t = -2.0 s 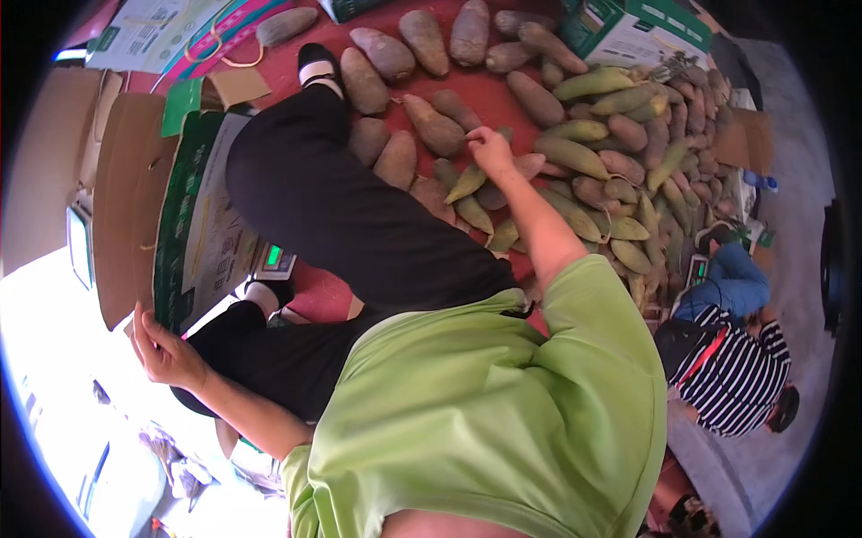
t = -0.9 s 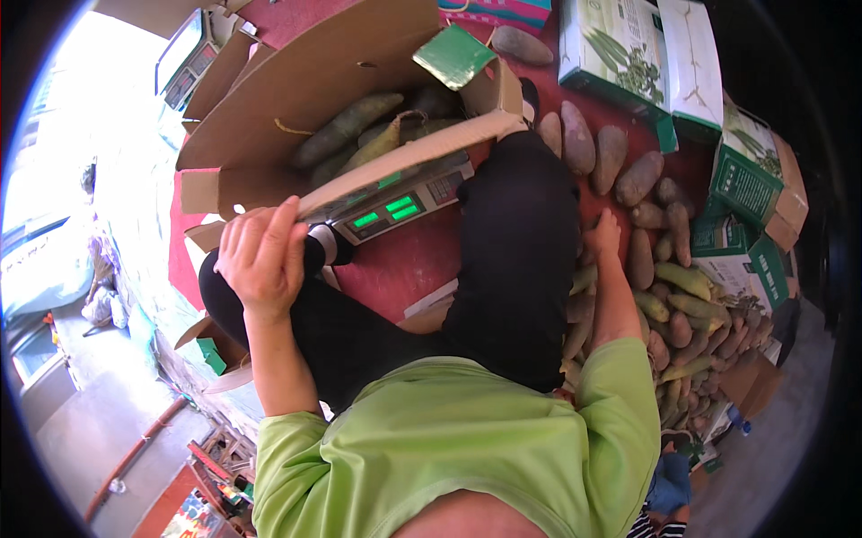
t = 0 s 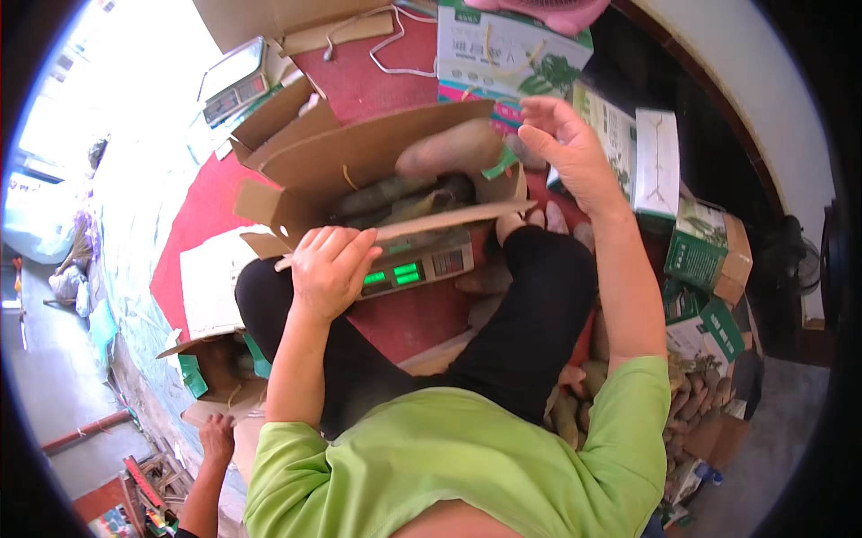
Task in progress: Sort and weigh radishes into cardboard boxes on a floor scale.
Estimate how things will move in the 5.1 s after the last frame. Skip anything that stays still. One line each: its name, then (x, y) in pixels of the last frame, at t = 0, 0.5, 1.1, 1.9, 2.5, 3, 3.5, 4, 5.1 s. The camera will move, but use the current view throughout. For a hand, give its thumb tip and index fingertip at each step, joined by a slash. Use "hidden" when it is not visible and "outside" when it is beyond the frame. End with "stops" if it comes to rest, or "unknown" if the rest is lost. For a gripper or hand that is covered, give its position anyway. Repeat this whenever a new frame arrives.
green and white cardboard box with flaps: (397, 195) (381, 197) (394, 200) (394, 193) (236, 208) (212, 349) (276, 386) (276, 386) hidden
green and white printed radish box: hidden hidden hidden hidden hidden hidden outside outside (700, 367)
reddish-brown radish: (451, 149) (433, 191) (433, 191) (433, 191) hidden hidden hidden hidden hidden
left hand: (376, 250)/(371, 235) (309, 227)/(306, 217) (255, 209)/(259, 223) (287, 209)/(297, 215) (167, 240)/(185, 237) (140, 363)/(149, 355) (173, 299)/(170, 288) (262, 239)/(262, 220) (369, 228)/(376, 207)
right hand: (521, 133)/(525, 109) (508, 172)/(511, 159) (514, 171)/(506, 154) (520, 162)/(513, 156) (384, 103)/(378, 92) (247, 278)/(248, 266) (254, 254)/(248, 242) (589, 225)/(589, 213) (661, 340)/(691, 329)

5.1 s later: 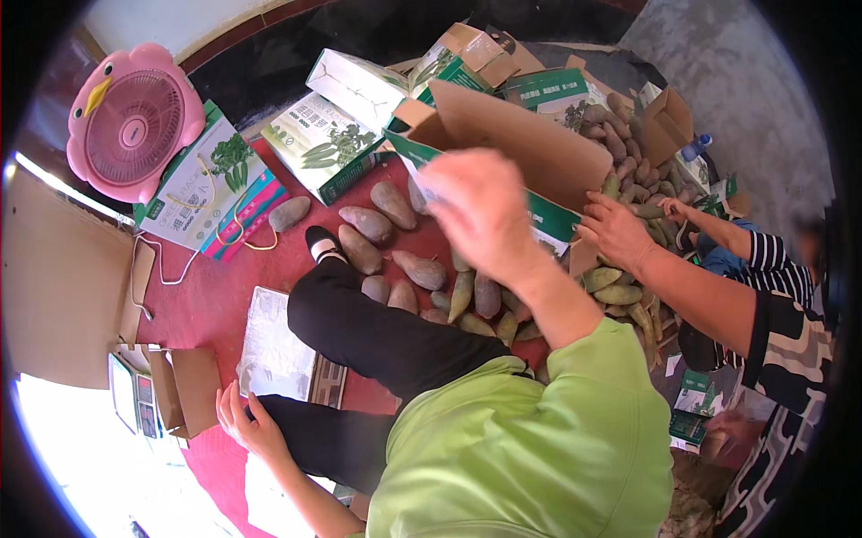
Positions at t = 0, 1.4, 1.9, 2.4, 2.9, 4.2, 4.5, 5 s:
green and white printed radish box: (498, 168) (323, 92) (314, 128) stops
open-top cardboard box with rope handles: (458, 61) (458, 61) (458, 61) (454, 75) (463, 49) (284, 84) (169, 267) (226, 344)
left hand: (248, 398)/(235, 386) (247, 389)/(236, 378) (243, 391)/(231, 383) (236, 409)/(224, 403) (236, 413)/(224, 407) (234, 383)/(210, 371) (197, 395)/(163, 398) (240, 391)/(207, 383)
right hand: (439, 210)/(433, 176) (415, 57)/(420, 48) (483, 85)/(489, 78) (468, 55)/(489, 41) (480, 85)/(486, 95) (532, 30)/(531, 27) (227, 195)/(232, 182) (266, 256)/(251, 255)

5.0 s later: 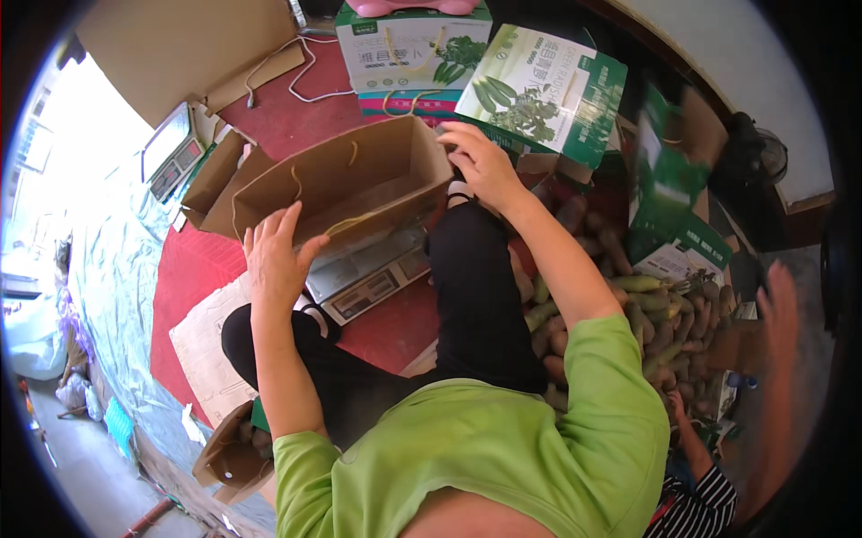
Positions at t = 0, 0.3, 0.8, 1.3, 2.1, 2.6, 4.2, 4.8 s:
open-top cardboard box with rope handles: (343, 188) (358, 187) (355, 198) (346, 209) (345, 207) (341, 207) (335, 209) (333, 208)
long green radish: (588, 330) (588, 330) (588, 330) (588, 330) (589, 350) (596, 352) hidden hidden
left hand: (320, 239)/(293, 203) (337, 266)/(326, 224) (328, 260)/(326, 249) (323, 269)/(322, 257) (325, 270)/(321, 256) (312, 270)/(303, 258) (323, 274)/(314, 268) (321, 275)/(311, 270)
right hand: (454, 157)/(445, 144) (511, 252)/(509, 244) (513, 344)/(513, 339) (586, 326)/(595, 314) (572, 326)/(577, 314) (580, 333)/(587, 319) (369, 176)/(376, 158) (488, 255)/(489, 248)

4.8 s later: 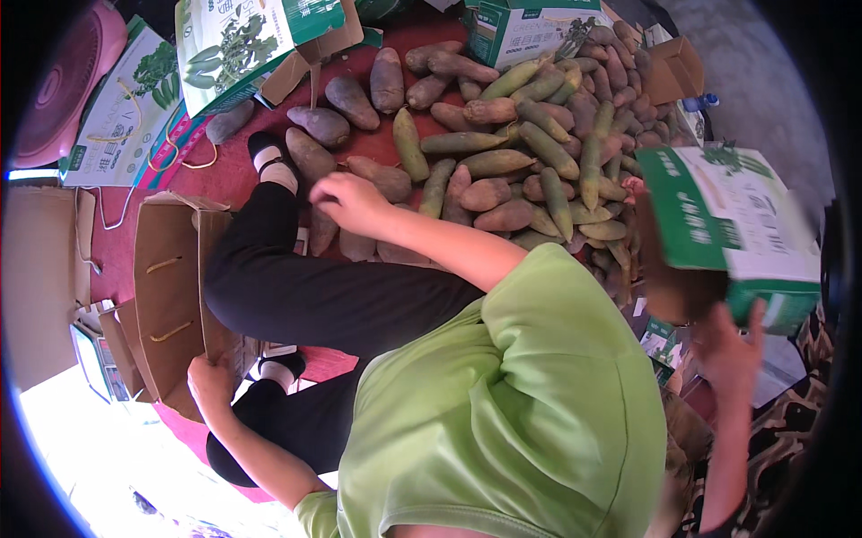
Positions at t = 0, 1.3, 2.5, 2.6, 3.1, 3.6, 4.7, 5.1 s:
open-top cardboard box with rope handles: (186, 299) (187, 292) (194, 288) (191, 292) (193, 301) (191, 303) (195, 282) (192, 294)
long green radish: hidden hidden (221, 216) (221, 216) (221, 216) (231, 238) hidden hidden
reddish-brown radish: (536, 188) hidden (598, 130) (585, 86) (149, 220) (219, 299) stops
left hand: (225, 357)/(218, 358) (222, 349)/(214, 346) (229, 344)/(226, 351) (228, 348)/(227, 354) (226, 347)/(228, 348) (233, 350)/(235, 349) (229, 338)/(223, 337) (225, 352)/(219, 349)
right hand: (321, 206)/(317, 199) (524, 190)/(524, 185) (588, 141)/(605, 136) (579, 111)/(598, 96) (182, 223)/(142, 193) (222, 245)/(203, 238) (455, 160)/(444, 141) (525, 232)/(523, 207)

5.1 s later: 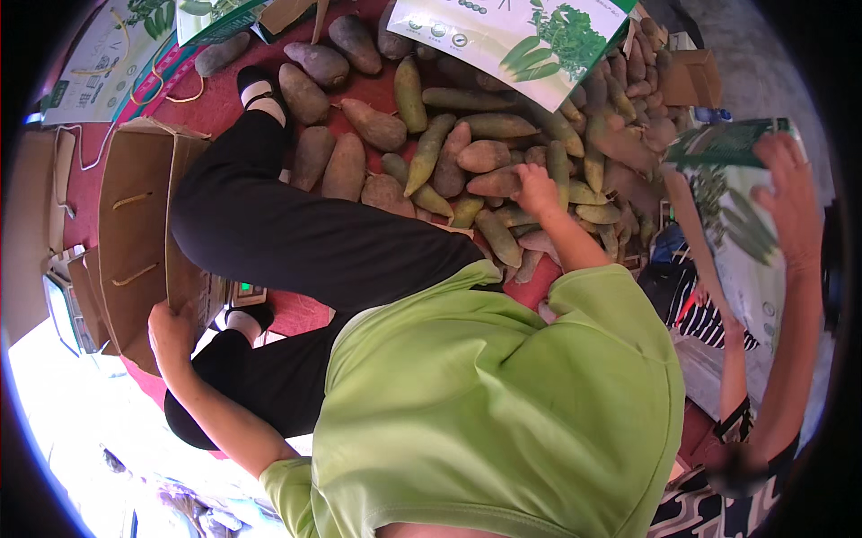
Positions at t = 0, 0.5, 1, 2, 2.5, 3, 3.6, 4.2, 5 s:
open-top cardboard box with rope handles: (155, 242) (155, 242) (159, 244) (151, 270) (162, 246) (158, 237) (161, 246) (155, 254) (155, 263)
reddish-brown radish: (497, 184) (490, 197) (496, 190) (107, 240) hidden hidden hidden hidden hidden
reddish-brown radish: (482, 156) (482, 156) (482, 156) (482, 156) (482, 156) (465, 144) (484, 150) (412, 66) (162, 148)
left hand: (188, 306)/(181, 303) (189, 306)/(184, 303) (196, 310)/(192, 312) (189, 313)/(193, 310) (183, 315)/(187, 307) (187, 311)/(184, 306) (193, 316)/(196, 311) (203, 313)/(201, 311) (206, 275)/(201, 268)
right hand: (516, 198)/(518, 172) (490, 198)/(486, 190) (495, 192)/(492, 182) (105, 237)/(79, 215) (230, 95)/(225, 81) (473, 162)/(461, 130) (484, 155)/(476, 137) (421, 73)/(430, 28) (170, 147)/(133, 163)

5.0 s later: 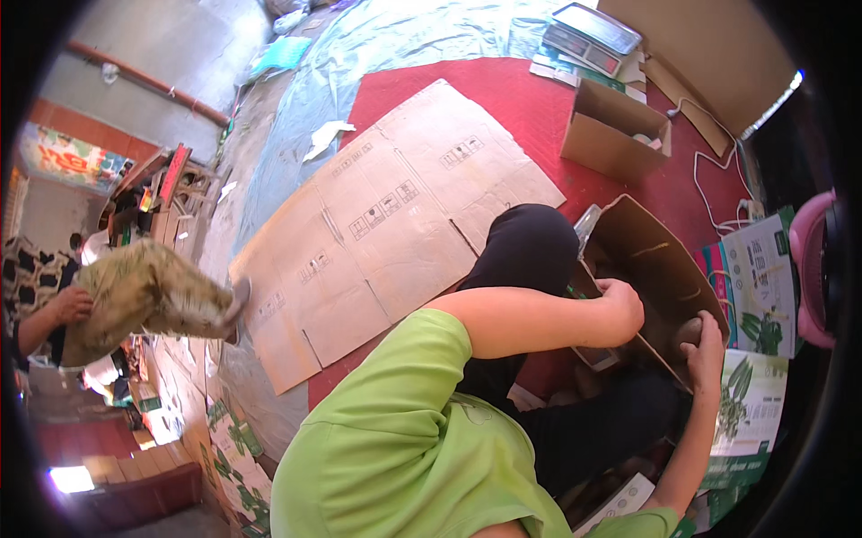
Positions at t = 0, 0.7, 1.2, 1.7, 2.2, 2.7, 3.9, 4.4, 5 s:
open-top cardboard box with rope handles: (646, 289) (650, 292) (653, 282) (667, 276) (671, 290) (642, 292) (658, 305) (657, 315) (660, 304)
reddish-brown radish: (691, 334) hidden hidden hidden hidden (653, 307) stops
left hand: (611, 332)/(612, 320) (613, 333)/(616, 319) (636, 340)/(634, 321) (640, 352)/(642, 321) (652, 371)/(653, 343) (631, 345)/(629, 335) (615, 316)/(614, 307) (621, 324)/(620, 313) (614, 316)/(615, 303)
right hand: (689, 348)/(703, 313) (730, 361)/(743, 351) (716, 315)/(723, 304) (704, 282)/(707, 272) (726, 327)/(728, 318) (715, 331)/(715, 325) (707, 353)/(696, 344) (589, 463)/(594, 461) (520, 481)/(525, 486)

